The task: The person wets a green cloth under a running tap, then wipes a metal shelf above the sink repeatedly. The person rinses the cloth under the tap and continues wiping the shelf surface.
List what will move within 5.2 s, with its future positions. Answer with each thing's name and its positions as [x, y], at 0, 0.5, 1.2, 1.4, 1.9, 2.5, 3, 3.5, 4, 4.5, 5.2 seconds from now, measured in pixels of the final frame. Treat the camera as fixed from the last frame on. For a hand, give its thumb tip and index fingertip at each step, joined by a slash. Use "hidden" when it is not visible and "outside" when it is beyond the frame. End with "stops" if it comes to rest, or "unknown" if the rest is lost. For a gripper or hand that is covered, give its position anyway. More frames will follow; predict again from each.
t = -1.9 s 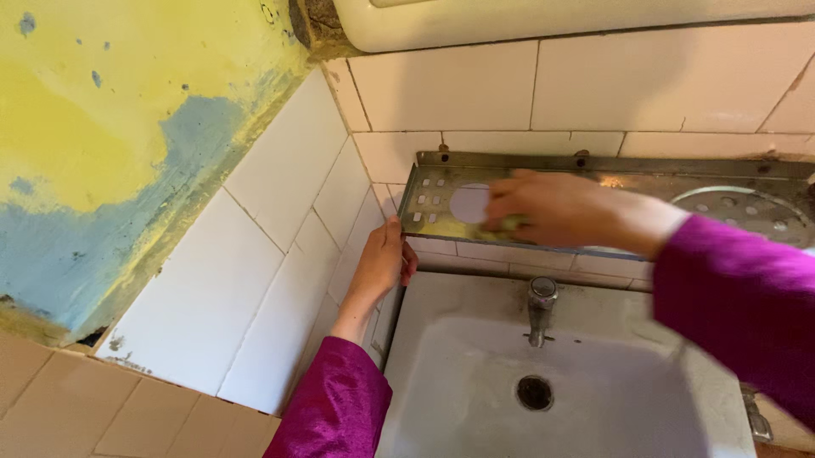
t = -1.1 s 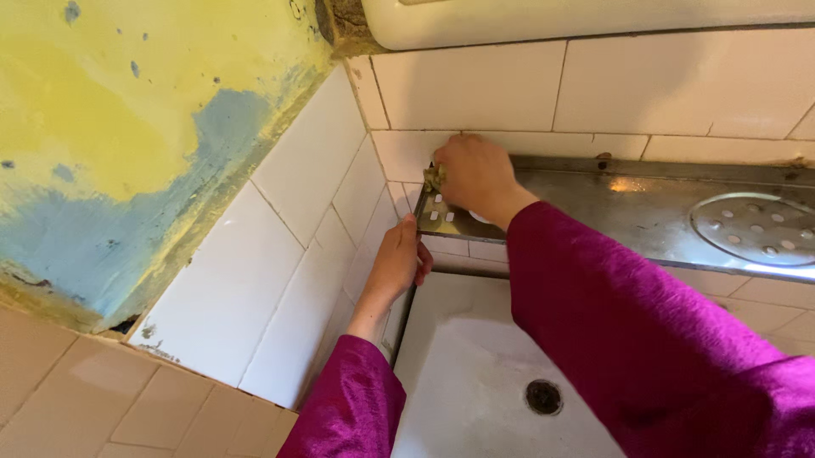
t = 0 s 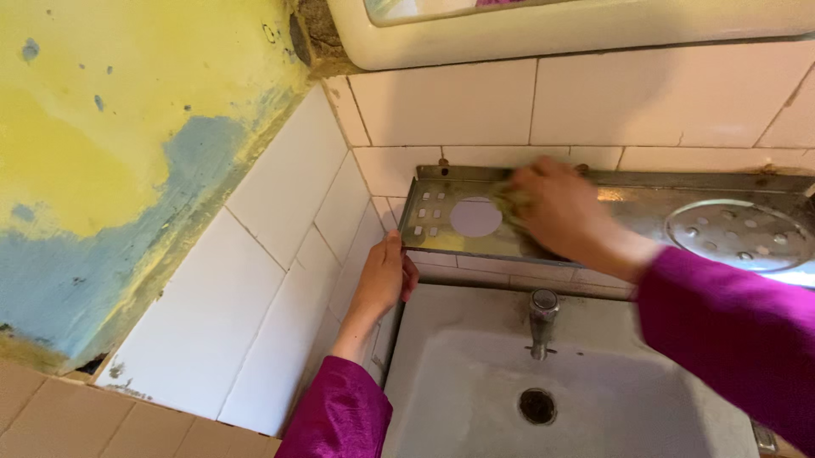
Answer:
green cloth: [512, 201] [511, 207] [536, 209] [560, 240] [690, 254] [415, 237] [741, 263] [486, 237] [489, 238] [545, 238] [414, 200]
right hand: [523, 212]/[516, 188] [519, 210]/[511, 183] [550, 220]/[541, 201] [559, 251]/[543, 239] [708, 279]/[678, 263] [428, 238]/[422, 242] [757, 290]/[725, 281] [487, 250]/[468, 249] [510, 243]/[484, 235] [538, 254]/[521, 246] [418, 188]/[426, 189]

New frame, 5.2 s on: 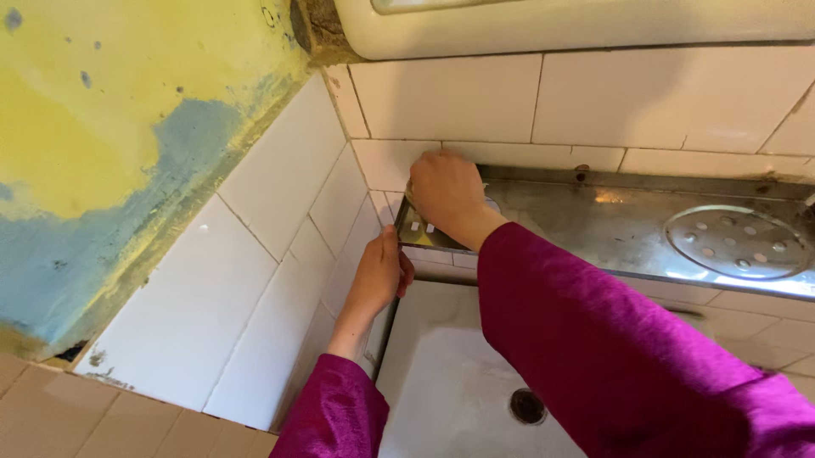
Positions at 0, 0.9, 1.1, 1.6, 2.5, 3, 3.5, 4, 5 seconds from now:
green cloth: [411, 195] [476, 213] [490, 217] [498, 191] [593, 204] [609, 246] [764, 221] [697, 222] [715, 257]
right hand: [416, 183]/[423, 184] [434, 197]/[444, 193] [489, 198]/[503, 186] [510, 184]/[514, 185] [598, 211]/[603, 198] [612, 254]/[612, 245] [742, 215]/[760, 196] [671, 228]/[668, 214] [689, 278]/[681, 273]

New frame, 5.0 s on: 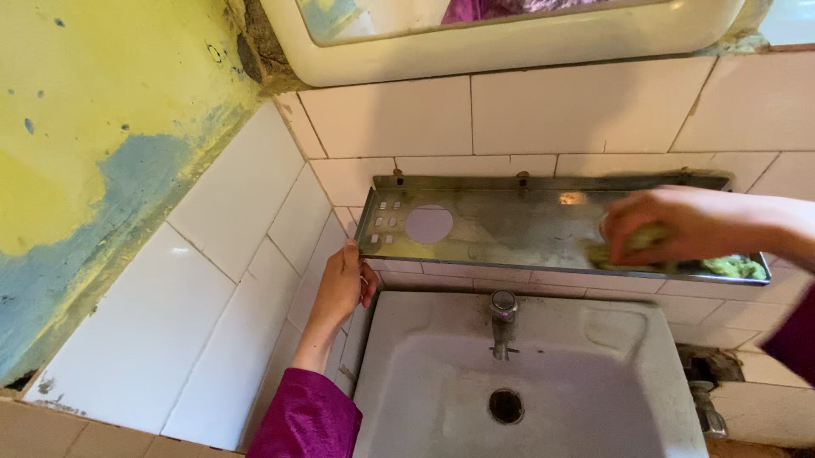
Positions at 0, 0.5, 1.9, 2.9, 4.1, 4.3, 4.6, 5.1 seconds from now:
green cloth: [643, 247] [427, 239] [386, 240] [559, 229] [520, 239] [647, 227] [492, 211] [642, 219]
right hand: [622, 267]/[617, 264] [421, 255]/[415, 251] [388, 242]/[397, 244] [551, 234]/[549, 222] [512, 251]/[509, 240] [623, 230]/[625, 216] [479, 215]/[486, 202] [645, 205]/[664, 199]

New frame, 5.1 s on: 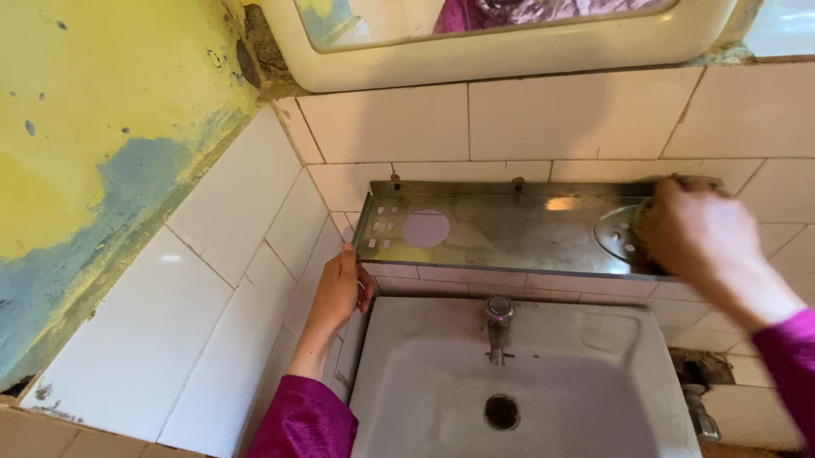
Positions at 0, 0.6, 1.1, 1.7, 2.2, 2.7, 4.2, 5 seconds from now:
green cloth: [646, 219] [597, 208] outside [752, 297] [741, 311] [503, 283] [392, 282] [366, 272]
right hand: [648, 205]/[667, 199] [586, 214]/[583, 195] [756, 223]/[747, 215] [777, 259]/[752, 247] [789, 280]/[767, 264] [516, 268]/[536, 257] [401, 274]/[414, 263] [364, 272]/[375, 251]

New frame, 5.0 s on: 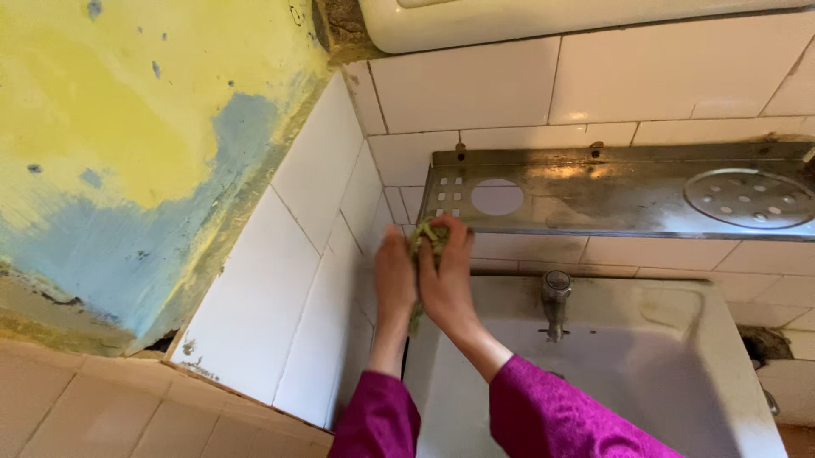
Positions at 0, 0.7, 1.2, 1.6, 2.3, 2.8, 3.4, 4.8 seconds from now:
green cloth: [428, 244] [428, 304] [398, 192] [407, 233] [418, 221] [417, 234] [442, 265] [470, 235]
left hand: [390, 231]/[412, 253] [416, 291]/[415, 281] [399, 201]/[392, 188] [393, 230]/[399, 206] [399, 214]/[409, 195] [392, 234]/[398, 216] [403, 249]/[416, 250] [419, 228]/[411, 202]
right hand: [426, 244]/[436, 223] [437, 271]/[435, 272] [454, 284]/[448, 273] [469, 289]/[461, 285] [476, 293]/[468, 296] [461, 232]/[425, 240] [465, 247]/[444, 246] [494, 205]/[472, 199]

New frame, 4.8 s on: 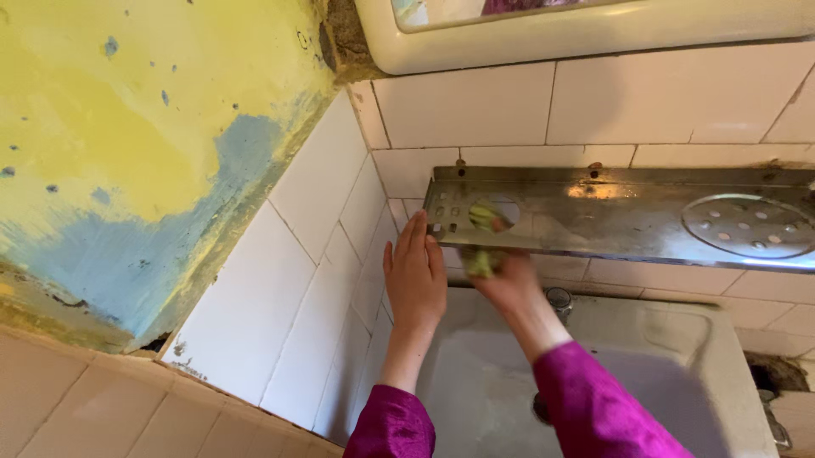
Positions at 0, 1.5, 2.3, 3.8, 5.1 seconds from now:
green cloth: [481, 248] [559, 270] [622, 272] hidden [756, 302]
left hand: [429, 239]/[423, 213] [432, 235]/[424, 210] [576, 240]/[569, 201] [584, 247]/[577, 221] [583, 247]/[575, 223]
right hand: [507, 220]/[486, 213] [587, 251]/[564, 245] [650, 232]/[626, 224] [556, 273]/[557, 252] [792, 277]/[774, 251]

